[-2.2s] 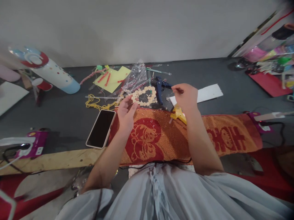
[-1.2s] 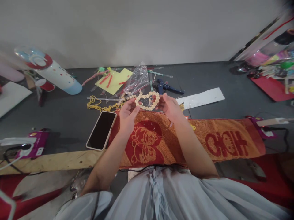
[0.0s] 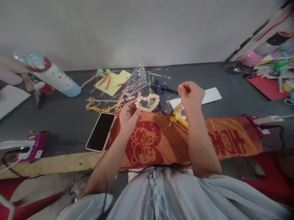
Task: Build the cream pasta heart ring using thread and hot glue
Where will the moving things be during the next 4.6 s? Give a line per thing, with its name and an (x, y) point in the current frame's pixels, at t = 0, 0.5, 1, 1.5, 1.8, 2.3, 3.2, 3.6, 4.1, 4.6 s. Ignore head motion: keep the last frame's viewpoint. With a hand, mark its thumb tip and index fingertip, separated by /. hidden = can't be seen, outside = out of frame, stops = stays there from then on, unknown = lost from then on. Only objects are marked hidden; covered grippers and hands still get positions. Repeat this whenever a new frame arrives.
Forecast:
cream pasta heart ring: (148, 103) (148, 103) (147, 104) (147, 104) (149, 105) (149, 107) (150, 106) (152, 108) (152, 107) (145, 103)
left hand: (141, 108)/(136, 101) (141, 108)/(136, 101) (143, 109)/(138, 102) (142, 109)/(137, 103) (142, 109)/(138, 103) (145, 114)/(145, 106) (141, 110)/(137, 102) (144, 113)/(141, 104) (143, 111)/(139, 103) (136, 107)/(132, 101)
right hand: (181, 87)/(179, 89) (164, 97)/(163, 95) (155, 99)/(151, 101) (158, 98)/(153, 102) (174, 87)/(171, 90) (156, 103)/(153, 107) (176, 93)/(175, 93) (163, 104)/(162, 103) (172, 97)/(170, 99) (184, 93)/(182, 94)

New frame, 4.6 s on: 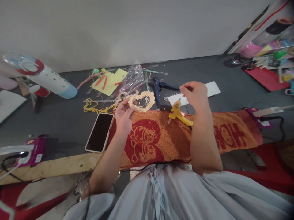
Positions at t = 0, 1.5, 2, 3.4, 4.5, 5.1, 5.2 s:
cream pasta heart ring: (142, 101) (145, 102) (146, 103) (144, 101) (143, 103) (147, 105) (147, 105)
left hand: (133, 106)/(129, 100) (137, 108)/(132, 100) (138, 108)/(133, 101) (136, 107)/(130, 100) (136, 106)/(132, 100) (144, 114)/(141, 104) (143, 114)/(141, 105)
right hand: (181, 89)/(180, 90) (177, 88)/(176, 89) (151, 105)/(148, 105) (178, 85)/(176, 92) (154, 104)/(152, 104) (157, 108)/(153, 112) (157, 107)/(153, 111)

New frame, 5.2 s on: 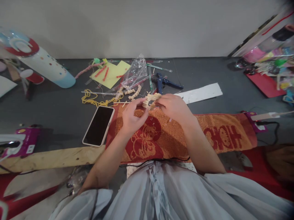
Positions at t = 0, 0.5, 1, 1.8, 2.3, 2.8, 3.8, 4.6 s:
cream pasta heart ring: (151, 101) (148, 97) (144, 94) (142, 92) (146, 92) (142, 93) (145, 92) (140, 91)
left hand: (147, 109)/(146, 99) (142, 103)/(137, 95) (136, 99)/(131, 94) (136, 98)/(129, 93) (141, 100)/(133, 94) (137, 98)/(133, 98) (137, 100)/(134, 99) (133, 102)/(135, 100)
right hand: (161, 104)/(155, 108) (173, 97)/(169, 101) (183, 91)/(183, 95) (156, 91)/(154, 92) (157, 92)/(157, 94) (194, 76)/(191, 80) (153, 95)/(153, 97) (182, 80)/(182, 85)

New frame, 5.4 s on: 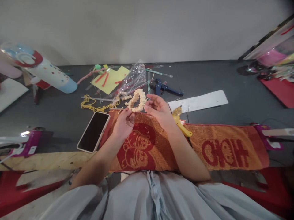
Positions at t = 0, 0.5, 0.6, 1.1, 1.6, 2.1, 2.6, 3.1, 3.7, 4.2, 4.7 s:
cream pasta heart ring: (138, 101) (139, 104) (140, 104) (140, 104) (138, 102) (136, 102) (137, 103) (141, 107) (141, 108) (138, 105) (142, 107)
left hand: (131, 111)/(129, 109) (134, 110)/(128, 106) (135, 111)/(129, 106) (134, 110)/(130, 106) (132, 108)/(128, 106) (130, 107)/(124, 103) (132, 109)/(125, 103) (136, 114)/(130, 107) (135, 114)/(130, 107) (130, 109)/(125, 105) (132, 111)/(129, 107)
right hand: (143, 107)/(145, 97) (146, 105)/(149, 106) (147, 106)/(150, 107) (151, 104)/(151, 109) (182, 90)/(179, 90) (215, 88)/(212, 92) (163, 100)/(162, 99) (150, 110)/(145, 106) (154, 106)/(151, 108) (165, 97)/(166, 102) (144, 109)/(144, 105)

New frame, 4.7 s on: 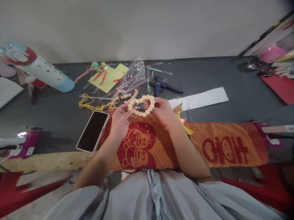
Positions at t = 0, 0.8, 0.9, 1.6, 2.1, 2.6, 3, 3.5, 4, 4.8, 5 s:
cream pasta heart ring: (142, 106) (144, 107) (143, 107) (144, 107) (145, 108) (142, 111) (141, 112) (147, 112) (144, 109) stops
left hand: (132, 110)/(129, 106) (135, 111)/(131, 107) (135, 111)/(131, 107) (135, 112)/(130, 106) (138, 113)/(133, 107) (140, 116)/(137, 109) (142, 117)/(137, 109) (139, 114)/(135, 108) (135, 113)/(130, 106) (139, 115)/(132, 107) (139, 115)/(133, 107)
right hand: (144, 107)/(144, 104) (148, 102)/(150, 104) (153, 98)/(153, 101) (176, 90)/(177, 97) (162, 98)/(159, 99) (144, 108)/(141, 109) (143, 110)/(141, 113) (180, 91)/(175, 94) (177, 93)/(172, 95) (152, 102)/(151, 105) (155, 101)/(153, 105)

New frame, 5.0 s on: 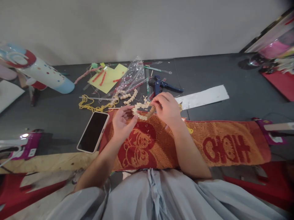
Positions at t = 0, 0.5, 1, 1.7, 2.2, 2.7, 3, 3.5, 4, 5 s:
cream pasta heart ring: (144, 111) (143, 110) (141, 107) (141, 107) (144, 107) (142, 106) stops
left hand: (138, 115)/(132, 107) (135, 113)/(130, 106) (131, 111)/(126, 105) (131, 111)/(127, 106) (136, 113)/(132, 108) (134, 111)/(128, 107) (133, 111)/(127, 107) (132, 110)/(126, 106) (132, 112)/(126, 106) (134, 115)/(127, 107)
right hand: (154, 101)/(153, 105) (184, 93)/(179, 93) (169, 93)/(168, 96) (143, 108)/(145, 102) (145, 103)/(149, 103) (163, 91)/(163, 93) (182, 85)/(180, 88) (194, 82)/(187, 95) (160, 94)/(162, 93) (147, 106)/(152, 108)

